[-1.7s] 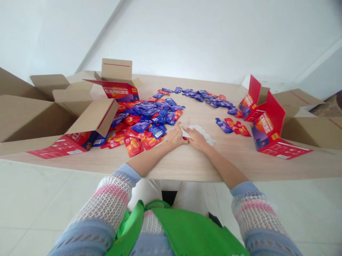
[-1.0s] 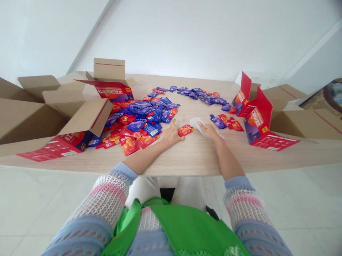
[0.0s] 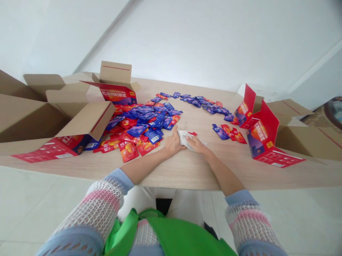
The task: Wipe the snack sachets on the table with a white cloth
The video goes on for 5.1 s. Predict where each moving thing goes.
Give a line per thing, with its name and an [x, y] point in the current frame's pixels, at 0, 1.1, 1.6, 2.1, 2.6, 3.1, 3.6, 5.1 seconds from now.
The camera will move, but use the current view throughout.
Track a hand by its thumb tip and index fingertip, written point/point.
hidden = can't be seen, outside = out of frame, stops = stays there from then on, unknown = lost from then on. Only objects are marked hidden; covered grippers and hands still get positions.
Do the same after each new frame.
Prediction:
white cloth: [188, 139] [192, 138] [197, 138] [194, 136] [191, 135] [200, 132] [187, 137] hidden
red snack sachet: [191, 135] [183, 143] [187, 141] [181, 131] [180, 143] [186, 141] [180, 144] [184, 138]
left hand: [186, 147]/[177, 126] [187, 146]/[178, 125] [186, 146]/[186, 132] [176, 131]/[178, 128] [179, 135]/[182, 136] [181, 139]/[178, 130] [183, 150]/[180, 138] [184, 146]/[181, 135]
right hand: [186, 138]/[183, 142] [187, 136]/[186, 138] [202, 130]/[199, 134] unknown

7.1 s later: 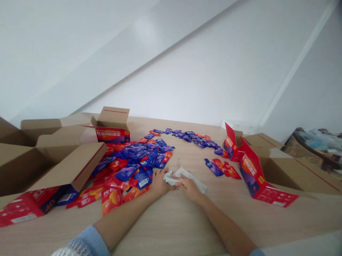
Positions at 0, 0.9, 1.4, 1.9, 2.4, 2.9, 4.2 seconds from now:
white cloth: [184, 177] [198, 178] [184, 180] [190, 175] [185, 176] [187, 174] [186, 179]
red snack sachet: [177, 183] [178, 178] [178, 176] [177, 179] stops
right hand: [177, 183]/[171, 179] [186, 173]/[185, 172] [182, 179]/[179, 179] [183, 175]/[181, 169] [186, 174]/[184, 172] [178, 178]/[175, 171] [187, 174]/[187, 181]

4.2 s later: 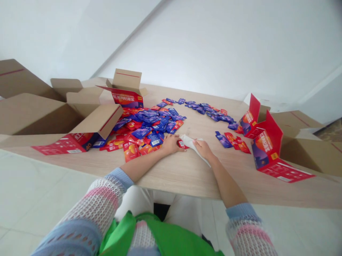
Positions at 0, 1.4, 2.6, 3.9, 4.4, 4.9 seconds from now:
white cloth: [192, 145] [203, 146] [212, 138] [193, 140] [188, 141] [195, 137]
purple snack sachet: [223, 140] [223, 140] [203, 135] [186, 149] [187, 153] [190, 150]
left hand: [186, 152]/[181, 140] [141, 113]/[140, 112] [186, 138]/[188, 138] [187, 156]/[190, 140] [186, 157]/[188, 140] [186, 145]/[187, 141]
right hand: [193, 141]/[193, 147] [202, 141]/[201, 141] [207, 141]/[210, 134] [192, 143]/[190, 139] [186, 151]/[183, 148] [194, 146]/[190, 141]

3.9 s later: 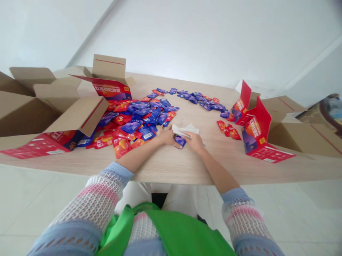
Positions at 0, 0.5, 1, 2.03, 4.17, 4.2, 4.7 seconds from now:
white cloth: [186, 131] [181, 133] [188, 128] [185, 138] [188, 130] [189, 130] [188, 132]
purple snack sachet: [180, 141] [181, 144] [183, 141] hidden [186, 140] stops
left hand: [181, 147]/[183, 131] [180, 149]/[181, 132] [180, 137]/[180, 132] [182, 145]/[182, 131] [181, 149]/[181, 133] stops
right hand: [185, 134]/[183, 130] [180, 143]/[176, 140] [187, 137]/[183, 132] [188, 145]/[184, 141] [188, 134]/[184, 131] [189, 133]/[185, 130] [187, 136]/[182, 134]

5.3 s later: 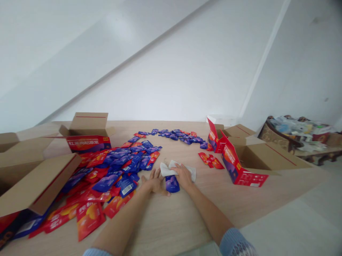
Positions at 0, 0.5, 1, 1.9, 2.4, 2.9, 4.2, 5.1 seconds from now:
white cloth: [175, 169] [177, 175] [181, 169] [176, 171] [177, 170] [173, 175] [178, 167] [188, 163]
purple snack sachet: [172, 183] [173, 184] [173, 183] [173, 185] [171, 183] hidden [173, 174] [171, 175]
left hand: [167, 198]/[166, 175] [168, 197]/[167, 174] [169, 196]/[167, 174] [169, 194]/[167, 174] [169, 187]/[166, 173] [170, 187]/[167, 171] [172, 188]/[177, 185] [170, 186]/[172, 187]
right hand: [176, 173]/[169, 169] [176, 179]/[173, 177] [178, 174]/[171, 167] [177, 179]/[169, 172] [176, 178]/[172, 169] [176, 184]/[165, 180] [182, 171]/[178, 162] [187, 169]/[183, 161]

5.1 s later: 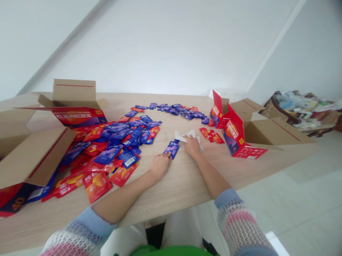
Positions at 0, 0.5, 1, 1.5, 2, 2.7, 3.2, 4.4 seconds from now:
white cloth: [189, 137] [173, 144] [171, 143] [188, 137] [174, 143] [183, 138] [173, 142] [187, 137]
purple snack sachet: [172, 149] [172, 154] [169, 155] [171, 150] [168, 155] [170, 150] [168, 153] [171, 149]
right hand: [187, 143]/[183, 136] [174, 153]/[165, 147] [173, 151]/[166, 145] [187, 145]/[182, 138] [171, 153]/[165, 146] [179, 144]/[177, 138] [171, 152]/[165, 146] [179, 145]/[177, 138]

